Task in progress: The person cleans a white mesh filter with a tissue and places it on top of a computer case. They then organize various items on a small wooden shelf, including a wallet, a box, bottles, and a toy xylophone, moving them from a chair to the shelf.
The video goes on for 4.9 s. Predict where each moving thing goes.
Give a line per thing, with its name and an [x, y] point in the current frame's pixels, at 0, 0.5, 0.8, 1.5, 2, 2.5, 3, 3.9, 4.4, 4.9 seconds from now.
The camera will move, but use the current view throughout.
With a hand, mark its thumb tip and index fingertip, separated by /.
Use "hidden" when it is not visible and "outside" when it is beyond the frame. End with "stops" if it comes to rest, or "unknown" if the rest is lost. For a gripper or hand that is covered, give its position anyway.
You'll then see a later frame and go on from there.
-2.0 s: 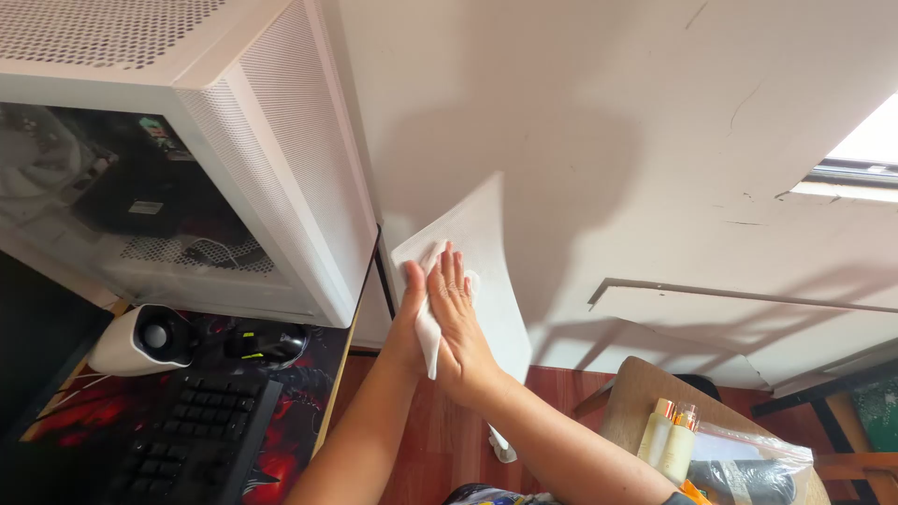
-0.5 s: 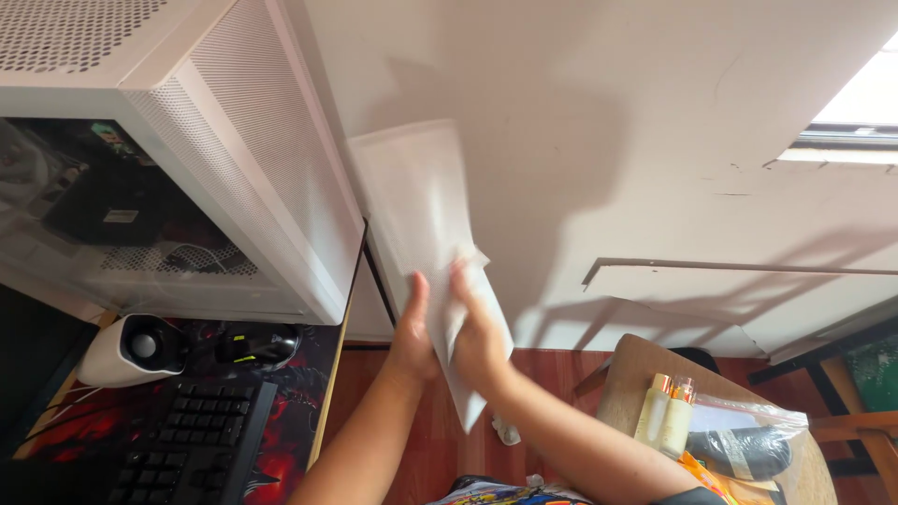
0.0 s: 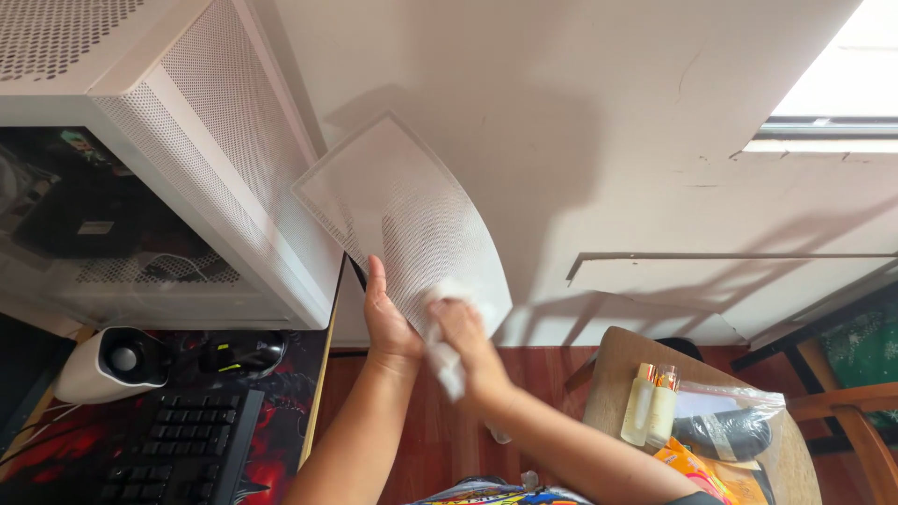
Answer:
white mesh dust filter: [418, 231] [447, 272] [482, 271] [427, 338] [464, 303] [415, 289] [436, 305] [432, 247] [473, 252] [461, 251]
white cleaning tissue: [449, 330] [496, 315] [508, 250] [458, 283] [431, 242] [411, 237] [413, 305] [498, 212] [517, 239] [488, 250]
left hand: [370, 255]/[420, 239] [380, 270]/[415, 246] [385, 265]/[438, 278] [361, 237]/[404, 218] [407, 239]/[414, 210] [385, 240]/[369, 225] [390, 230]/[392, 237] [446, 300]/[431, 268] [427, 254]/[431, 246] [414, 250]/[420, 224]
right hand: [442, 352]/[442, 307] [496, 364]/[478, 320] [532, 274]/[515, 250] [493, 275]/[457, 262] [435, 273]/[459, 235] [422, 304]/[454, 242] [465, 277]/[451, 265] [495, 229]/[487, 218] [512, 260]/[506, 250] [494, 287]/[492, 245]

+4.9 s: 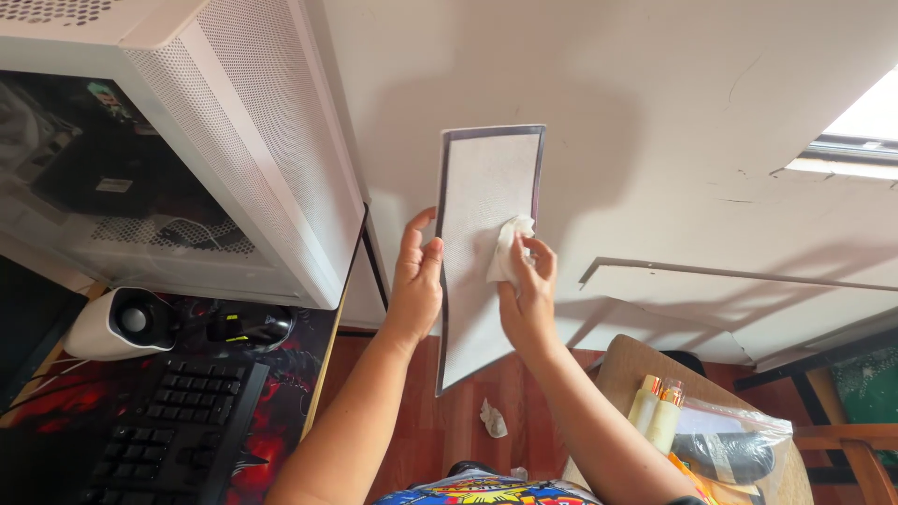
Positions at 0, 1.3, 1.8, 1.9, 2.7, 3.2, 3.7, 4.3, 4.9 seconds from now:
white mesh dust filter: [484, 245] [466, 224] [471, 238] [468, 236] [461, 228] [427, 205] [422, 220] [416, 222] [457, 246]
white cleaning tissue: [511, 247] [443, 296] [539, 244] [541, 241] [501, 263] [453, 311] [496, 295] [532, 286] [447, 302]
left hand: [437, 241]/[445, 214] [411, 240]/[411, 214] [439, 272]/[434, 217] [450, 276]/[461, 247] [421, 260]/[443, 244] [401, 240]/[431, 226] [390, 244]/[432, 236] [383, 246]/[427, 235] [450, 263]/[455, 259]
right hand: [512, 285]/[516, 242] [466, 299]/[461, 290] [538, 254]/[540, 246] [541, 251]/[544, 244] [503, 282]/[506, 278] [451, 334]/[459, 309] [507, 309]/[502, 274] [549, 295]/[545, 273] [461, 342]/[454, 308]

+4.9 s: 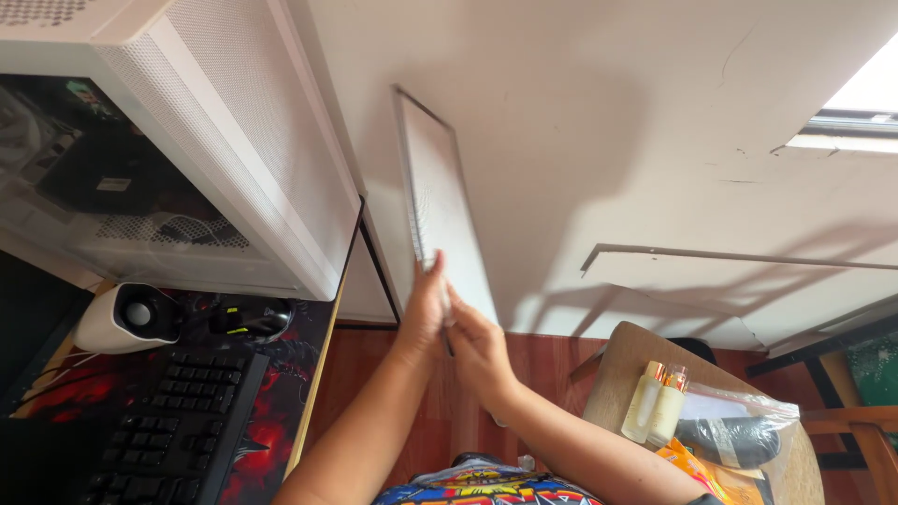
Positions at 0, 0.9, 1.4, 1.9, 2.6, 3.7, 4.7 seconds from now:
white mesh dust filter: [446, 231] [443, 243] [465, 215] [420, 227] [438, 263] [438, 269] [439, 287]
white cleaning tissue: [438, 288] [491, 240] [442, 238] [406, 251] [457, 232] [406, 225] [401, 292]
left hand: [438, 248]/[446, 246] [417, 260]/[449, 244] [427, 254]/[444, 230] [371, 242]/[422, 237] [393, 261]/[434, 234] [401, 252]/[426, 229] [376, 259]/[425, 267]
right hand: [451, 327]/[444, 293] [482, 275]/[490, 246] [446, 287]/[456, 240] [413, 303]/[426, 252] [433, 279]/[464, 242] [403, 325]/[406, 256] [386, 365]/[397, 301]

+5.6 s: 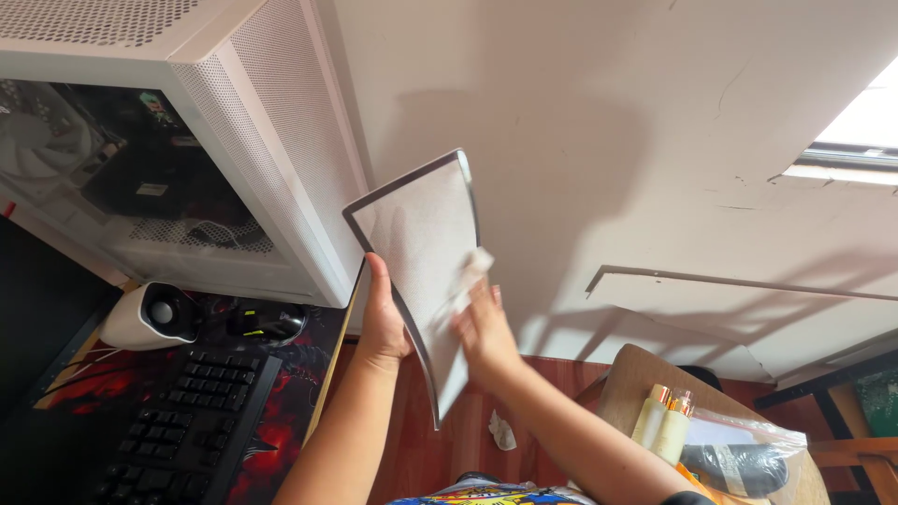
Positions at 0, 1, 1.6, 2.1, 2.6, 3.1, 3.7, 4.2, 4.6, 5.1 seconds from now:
white mesh dust filter: [428, 281] [482, 245] [423, 369] [423, 369] [423, 369] [417, 366] [495, 306] [560, 236] [390, 46] outside
white cleaning tissue: [470, 278] [510, 349] [533, 391] [516, 437] [487, 416] [468, 394] [567, 392] [654, 332] [604, 173] [312, 21]
left hand: [367, 258]/[426, 242] [516, 322]/[493, 254] [424, 359]/[414, 362] [426, 422]/[418, 414] [402, 439]/[398, 443] [387, 429]/[386, 434] [436, 349]/[433, 348] [444, 264]/[441, 255] [166, 70]/[154, 23] outside
right hand: [445, 323]/[460, 283] [495, 281]/[486, 263] [523, 340]/[524, 349] [508, 403]/[504, 399] [479, 391]/[480, 389] [457, 376]/[460, 380] [565, 363]/[564, 362] [659, 288]/[652, 280] [585, 111]/[577, 91] outside

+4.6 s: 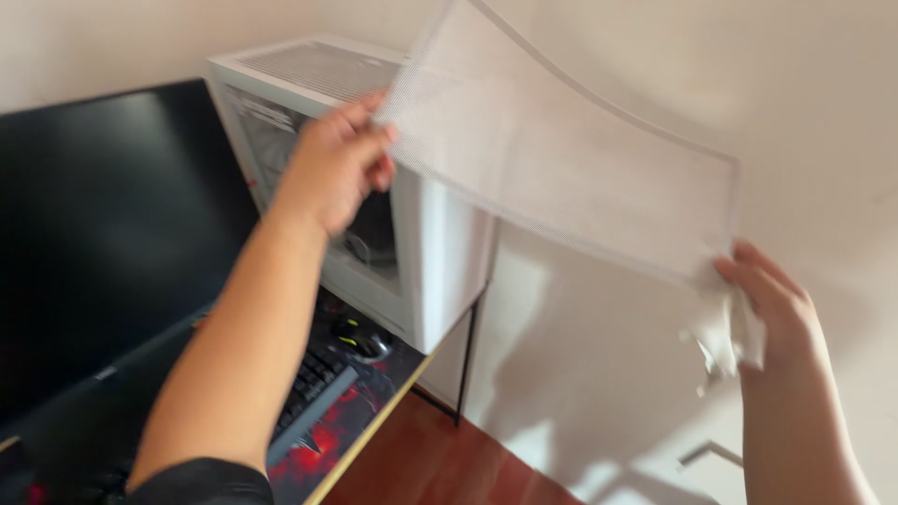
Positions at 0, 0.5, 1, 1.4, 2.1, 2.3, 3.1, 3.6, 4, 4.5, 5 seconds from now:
white mesh dust filter: [554, 157] [364, 41] [352, 75] [384, 96] [354, 77] [355, 76] [368, 84] [368, 87] [365, 84] [374, 91] [347, 73]
white cleaning tissue: [732, 337] [500, 122] [473, 135] [520, 129] [453, 123] [456, 126] [464, 144] [474, 162] [478, 166] [492, 169] [488, 169]
left hand: [391, 132]/[398, 101] outside [240, 33]/[243, 34] [243, 36]/[244, 39] [236, 43]/[246, 35] [247, 46]/[252, 46] [261, 53]/[262, 50] [259, 57]/[252, 59] [234, 44]/[230, 48] [244, 52]/[220, 58] [234, 42]/[222, 60]
right hand: [728, 267]/[725, 245] [480, 65]/[483, 82] [431, 115]/[444, 119] [480, 110]/[474, 118] [406, 115]/[418, 116] [406, 115]/[419, 118] [453, 120]/[413, 112] [462, 124]/[418, 120] [465, 128]/[429, 121] [479, 130]/[441, 125] [470, 125]/[438, 124]

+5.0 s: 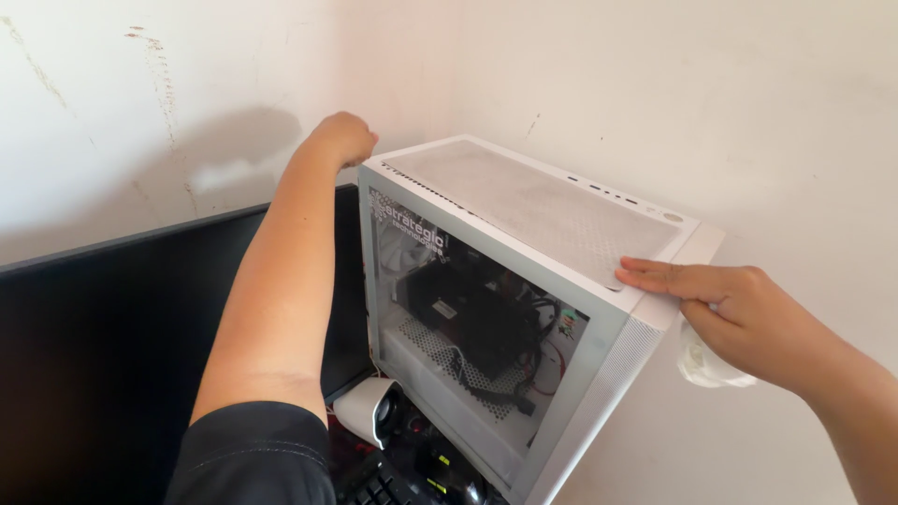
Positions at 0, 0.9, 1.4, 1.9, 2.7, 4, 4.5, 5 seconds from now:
white cleaning tissue: [710, 361] outside outside outside [716, 346] [692, 340] [692, 361] [689, 367]
left hand: [372, 137]/[356, 152] outside outside outside [370, 176]/[409, 154] [375, 187]/[397, 151] [386, 195]/[393, 188] [382, 177]/[391, 169]
right hand: [681, 295]/[629, 280] outside outside outside [585, 300]/[603, 248] [648, 264]/[631, 240] [667, 293]/[621, 278] [662, 289]/[620, 275]

